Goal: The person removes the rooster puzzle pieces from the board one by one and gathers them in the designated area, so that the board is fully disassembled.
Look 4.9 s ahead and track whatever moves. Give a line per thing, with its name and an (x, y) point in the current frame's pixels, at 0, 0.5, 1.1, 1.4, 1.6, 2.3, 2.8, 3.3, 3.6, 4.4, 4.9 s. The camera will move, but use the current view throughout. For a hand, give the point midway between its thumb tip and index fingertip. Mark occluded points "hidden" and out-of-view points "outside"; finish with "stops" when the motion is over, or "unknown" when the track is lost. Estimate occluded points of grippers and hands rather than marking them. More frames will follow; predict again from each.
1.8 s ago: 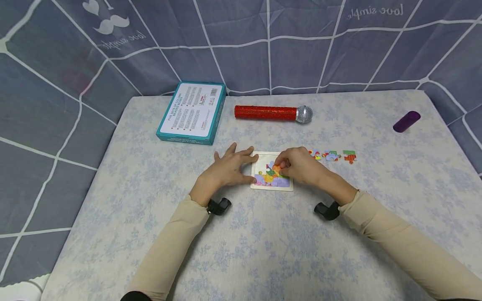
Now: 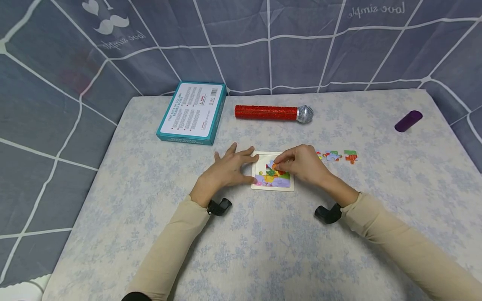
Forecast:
green and multicolored puzzle piece: (273, 170) (276, 169) (330, 173) (338, 170) (335, 171) (335, 171) hidden hidden hidden hidden hidden
orange and green puzzle piece: (284, 174) (284, 174) (284, 174) (284, 174) (284, 174) (284, 174) (284, 174) (282, 171) (283, 171) (282, 170) (295, 172)
right hand: (273, 167) (278, 164) (336, 167) (341, 166) (339, 166) (339, 166) (317, 164) (286, 170) (285, 172) (287, 166) (299, 167)

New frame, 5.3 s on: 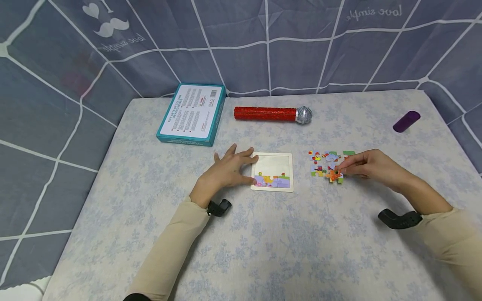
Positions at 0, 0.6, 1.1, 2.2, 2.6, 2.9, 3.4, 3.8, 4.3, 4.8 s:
orange and green puzzle piece: (335, 176) (351, 173) stops
purple and pink corner puzzle piece: (260, 181) (260, 181) (260, 181) (260, 181) (260, 181) (260, 181) (260, 181) (259, 180) (259, 180) (274, 184)
right hand: (338, 170) (353, 166) (352, 165) (324, 164) (274, 175) (263, 178) (262, 179) (262, 180) (263, 179) (277, 180)

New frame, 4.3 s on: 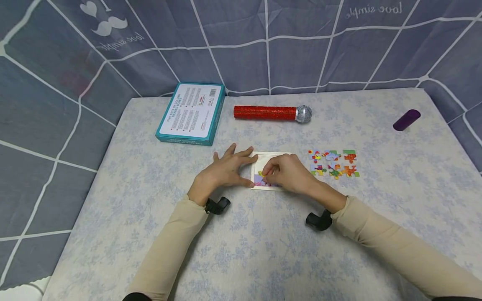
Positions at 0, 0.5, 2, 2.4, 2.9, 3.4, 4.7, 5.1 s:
purple and pink corner puzzle piece: (259, 180) (274, 183) (319, 189) stops
yellow and purple puzzle piece: (270, 181) (270, 181) (270, 181) (270, 181) (270, 181) (271, 181) (270, 181) (282, 180)
right hand: (263, 178) (277, 179) (321, 186) (320, 187) (314, 180) (279, 178) (275, 179) (287, 178)

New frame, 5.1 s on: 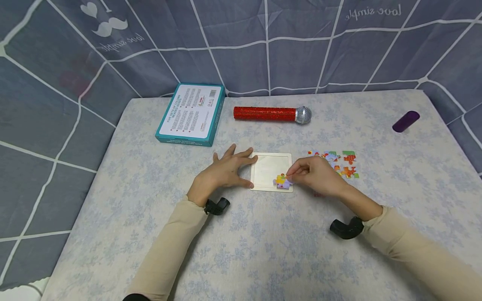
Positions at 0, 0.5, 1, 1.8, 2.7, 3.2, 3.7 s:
yellow and purple puzzle piece: (282, 181) (323, 186) (339, 190) stops
right hand: (287, 178) (326, 182) (343, 185) (336, 180) (284, 178) (283, 177) unknown

